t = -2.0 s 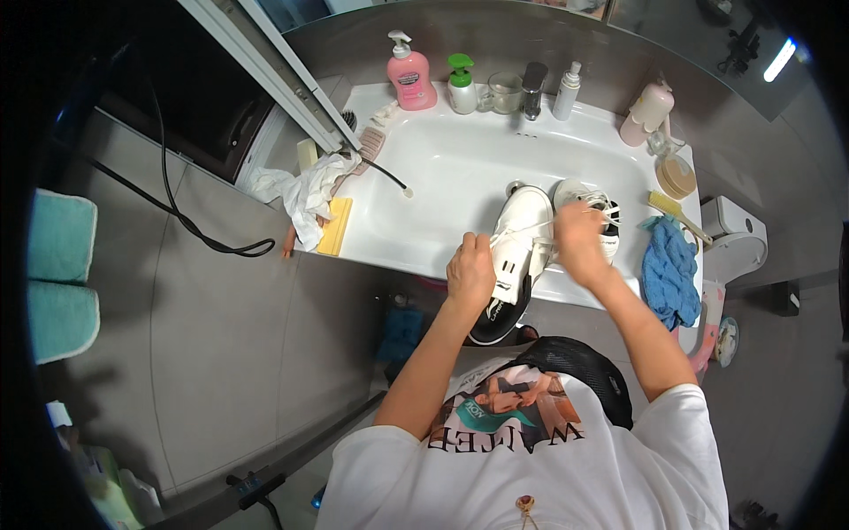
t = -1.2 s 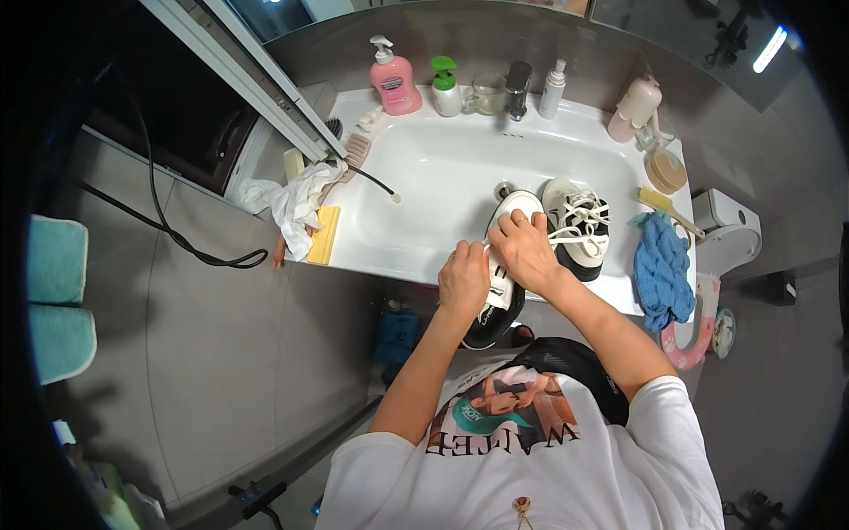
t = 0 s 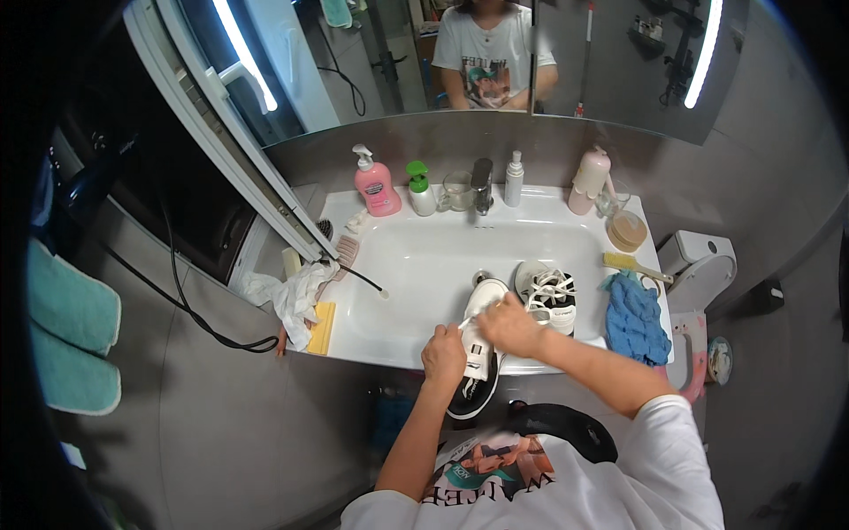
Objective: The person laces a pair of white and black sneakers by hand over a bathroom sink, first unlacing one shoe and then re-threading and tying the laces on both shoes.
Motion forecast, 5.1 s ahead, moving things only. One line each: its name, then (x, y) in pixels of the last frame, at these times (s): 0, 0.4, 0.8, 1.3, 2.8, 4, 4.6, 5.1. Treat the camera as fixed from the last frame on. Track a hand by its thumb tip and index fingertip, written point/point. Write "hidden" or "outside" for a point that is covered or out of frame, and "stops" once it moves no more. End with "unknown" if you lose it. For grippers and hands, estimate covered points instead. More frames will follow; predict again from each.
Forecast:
white and black sneaker: (479, 348) (463, 341) (477, 349) stops
white shoelace: (501, 318) (513, 314) (499, 314) (499, 320) (491, 318) (504, 327) (486, 332) (508, 331)
left hand: (452, 337)/(449, 338) (438, 337)/(434, 340) (462, 340)/(456, 343) (476, 342)/(461, 336) (475, 342)/(466, 341) (488, 342)/(491, 330) (453, 324)/(457, 327) (490, 349)/(488, 345)
right hand: (496, 325)/(494, 321) (553, 276)/(558, 263) (488, 328)/(488, 315) (493, 325)/(492, 319) (494, 330)/(494, 321) (495, 342)/(507, 337) (501, 348)/(508, 346) (496, 352)/(504, 350)

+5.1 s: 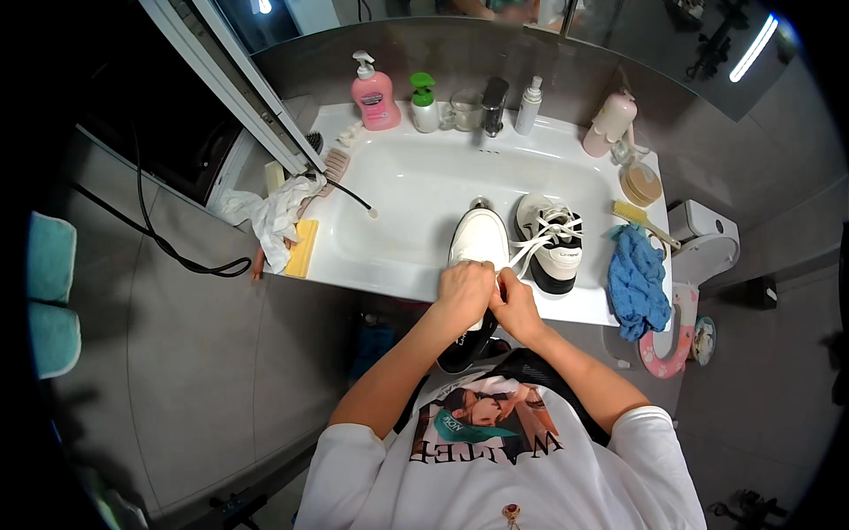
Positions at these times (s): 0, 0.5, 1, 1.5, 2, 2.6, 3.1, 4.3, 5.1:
white shoelace: (505, 266) (458, 280) (489, 278) (415, 261) (433, 278) (397, 274) (392, 279) (391, 286) (433, 274)
left hand: (485, 284)/(483, 279) (405, 245)/(406, 246) (477, 292)/(473, 287) (330, 254)/(330, 250) (492, 282)/(495, 271) (275, 227)/(280, 222) (464, 283)/(441, 265) (453, 291)/(439, 280) (452, 282)/(452, 280)
right hand: (491, 288)/(499, 286) (489, 298)/(494, 297) (484, 300)/(490, 298) (508, 281)/(512, 286) (500, 286)/(503, 291) (518, 287)/(520, 288) (489, 304)/(492, 300) (455, 274)/(453, 264) (468, 263)/(460, 251)

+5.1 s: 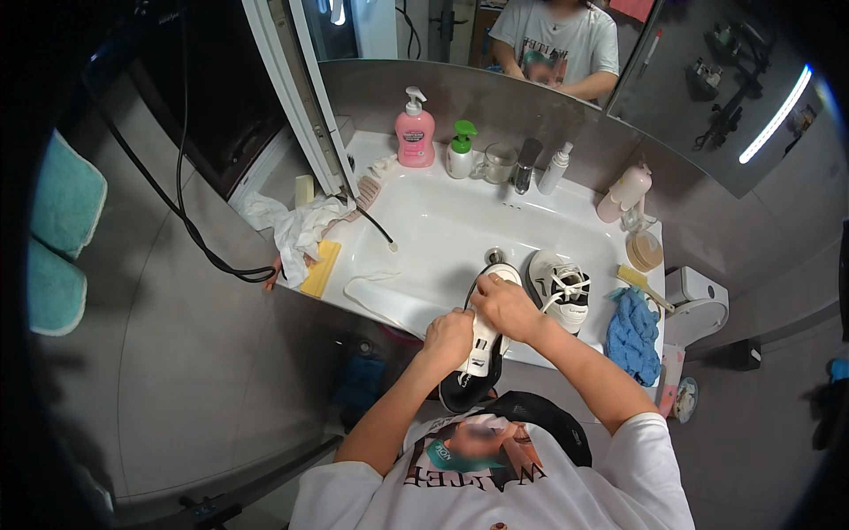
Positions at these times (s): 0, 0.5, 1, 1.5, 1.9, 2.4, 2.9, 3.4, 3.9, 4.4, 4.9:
white shoelace: (451, 314) (501, 287) (476, 307) (529, 268) (490, 306) (516, 268) (501, 305) (521, 263) (517, 252) (495, 252) (501, 279)
left hand: (467, 324)/(465, 322) (464, 328)/(463, 328) (465, 331)/(463, 327) (466, 333)/(466, 329) (469, 334)/(466, 329) (471, 329)/(469, 330) (479, 333)/(474, 327) (474, 334)/(475, 328) (479, 331)/(478, 322) stops
right hand: (485, 308)/(479, 296) (524, 271)/(528, 266) (486, 304)/(478, 296) (556, 233)/(556, 225) (494, 302)/(479, 293) (540, 242)/(537, 237) (505, 306)/(493, 297) (535, 243)/(530, 236) (537, 216)/(536, 221) (487, 170)/(490, 179) (527, 339)/(535, 327)

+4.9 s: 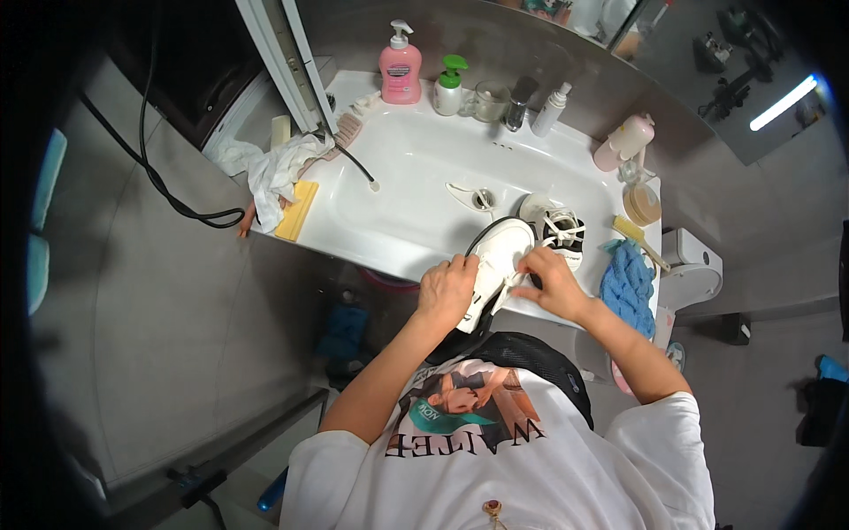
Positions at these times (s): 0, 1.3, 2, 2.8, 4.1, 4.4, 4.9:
white and black sneaker: (486, 280) (486, 283) (479, 275) (426, 244) stops
white shoelace: (491, 219) (492, 218) (487, 228) (610, 254) (683, 213) (615, 180) (525, 279)
left hand: (469, 275)/(468, 270) (470, 277)/(462, 272) (508, 293)/(493, 286) (443, 261)/(432, 264) (442, 239)/(430, 231) (445, 248)/(430, 232) (444, 281)/(423, 254)
right hand: (518, 286)/(527, 273) (527, 230)/(528, 212) (509, 271)/(514, 278) (720, 226)/(719, 234) (736, 142)/(724, 157) (652, 103)/(645, 124) (510, 254)/(514, 233)

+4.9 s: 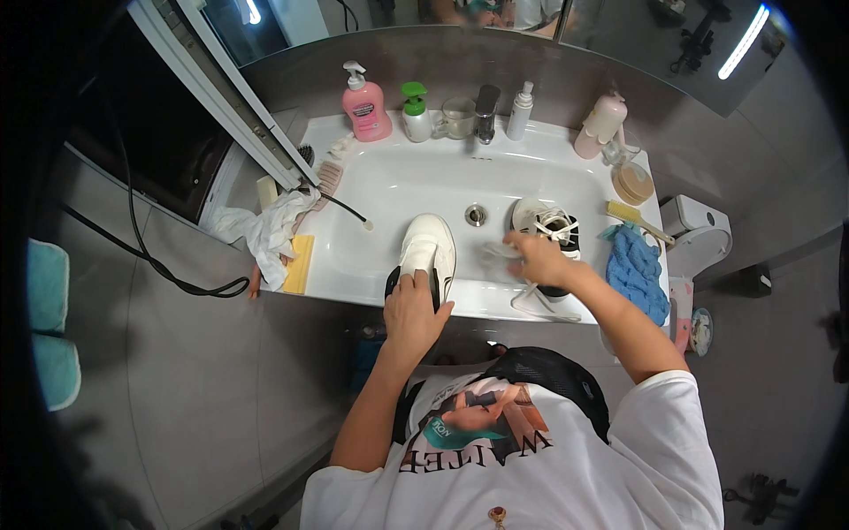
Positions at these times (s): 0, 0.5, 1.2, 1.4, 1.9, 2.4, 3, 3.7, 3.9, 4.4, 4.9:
white and black sneaker: (422, 280) (418, 275) (327, 269) stops
white and black sneaker: (548, 242) (548, 242) (548, 242) (548, 242) (546, 243) (502, 263) (500, 271) (501, 292) stops
white shoelace: (527, 288) (505, 265) (462, 195) (453, 207) stops
white shoelace: (557, 228) (557, 228) (557, 228) (557, 228) (557, 228) (557, 228) (501, 262) (501, 278) (504, 278) (516, 268) (507, 280)
left hand: (448, 306)/(423, 284) (428, 335)/(421, 329) (335, 323)/(323, 316) (337, 322)/(322, 309) (388, 319)/(376, 304) (483, 292)/(486, 278) (496, 291)/(495, 287) (499, 272)/(508, 283) (500, 273)/(508, 283) (497, 274)/(499, 289) (435, 270)/(439, 285)
right hand: (507, 266)/(508, 244) (529, 293)/(528, 291) (478, 159)/(477, 160) (478, 181)/(479, 158) (547, 264)/(556, 253) (495, 324)/(504, 304) (501, 347)/(502, 333) (515, 286)/(523, 285) (527, 279)/(530, 285) (551, 260)/(546, 248) (565, 273)/(567, 257)

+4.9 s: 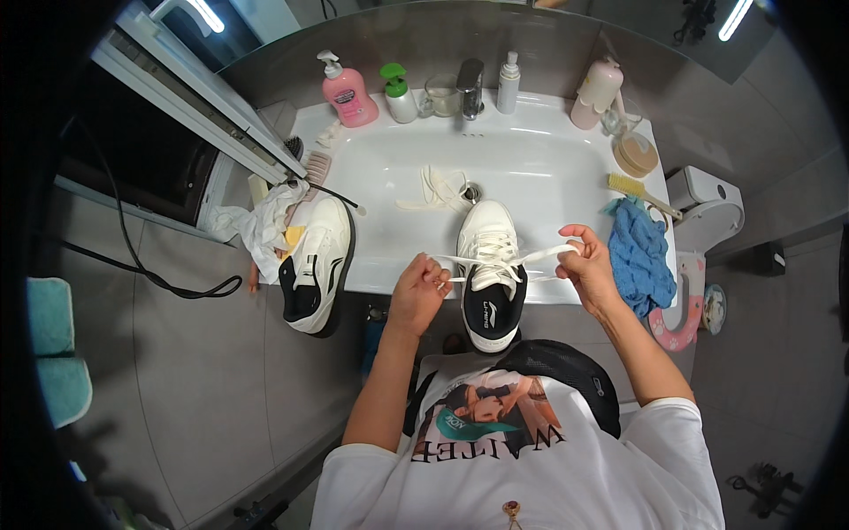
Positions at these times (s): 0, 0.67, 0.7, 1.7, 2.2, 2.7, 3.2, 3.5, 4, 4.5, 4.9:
white and black sneaker: (491, 274) (489, 274) (488, 274) (491, 280) (489, 281) (487, 280) (491, 277) (486, 277) (474, 262) (488, 271) (486, 271)
white shoelace: (503, 260) (493, 258) (493, 258) (504, 254) (497, 249) (493, 255) (496, 249) (478, 261) (498, 254) (519, 252) (486, 255)
left hand: (422, 255)/(427, 270) (486, 300)/(446, 260) (485, 301)/(448, 263) (452, 298)/(462, 275) (450, 299)/(460, 275) (453, 298)/(461, 272) (452, 300)/(460, 271) (454, 290)/(433, 246) (452, 292)/(439, 271) (457, 297)/(447, 277) (462, 297)/(451, 278)
right hand: (559, 253)/(560, 235) (515, 275)/(518, 270) (514, 274)/(517, 270) (521, 224)/(519, 209) (492, 215)/(494, 206) (513, 242)/(513, 230) (517, 202)/(506, 190) (493, 271)/(495, 267) (555, 244)/(552, 263) (588, 217)/(585, 225) (487, 275)/(482, 267)

